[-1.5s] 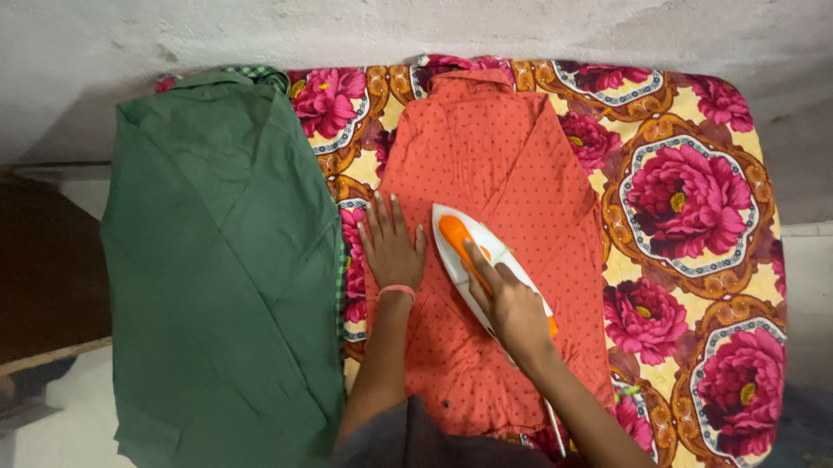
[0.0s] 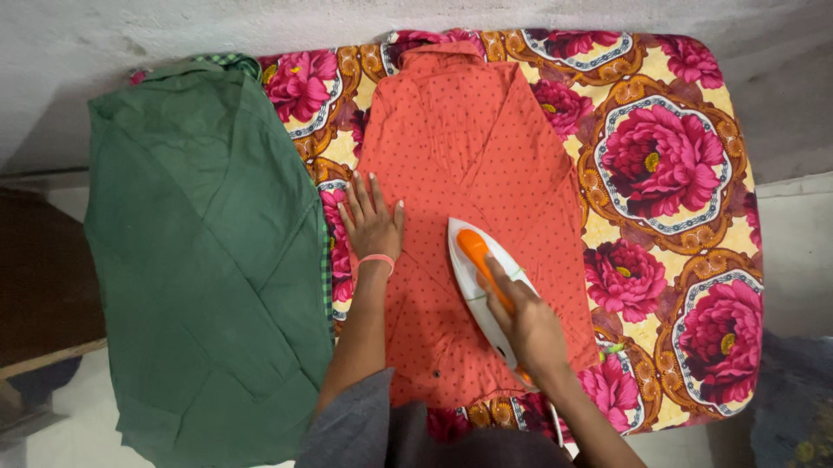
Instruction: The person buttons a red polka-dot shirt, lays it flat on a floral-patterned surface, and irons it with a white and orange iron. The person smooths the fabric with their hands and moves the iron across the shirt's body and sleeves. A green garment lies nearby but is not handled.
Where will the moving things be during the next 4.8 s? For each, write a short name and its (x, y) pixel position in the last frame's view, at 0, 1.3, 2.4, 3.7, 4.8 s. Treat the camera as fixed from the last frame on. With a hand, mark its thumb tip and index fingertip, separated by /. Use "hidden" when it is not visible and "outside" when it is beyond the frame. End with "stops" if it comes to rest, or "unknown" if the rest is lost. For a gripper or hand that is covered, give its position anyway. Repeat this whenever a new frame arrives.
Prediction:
white and orange iron: (492, 296) (592, 352) (667, 275) stops
red polka-dot shirt: (471, 214) (471, 214) (471, 214) (295, 236) (200, 256)
left hand: (401, 202)/(369, 175) (448, 288)/(425, 255) (408, 315)/(385, 307) (241, 343)/(242, 317) (264, 342)/(237, 316)
right hand: (490, 295)/(495, 254) (601, 350)/(618, 311) (488, 209)/(498, 187) (219, 8)/(212, 12) (272, 367)/(253, 319)

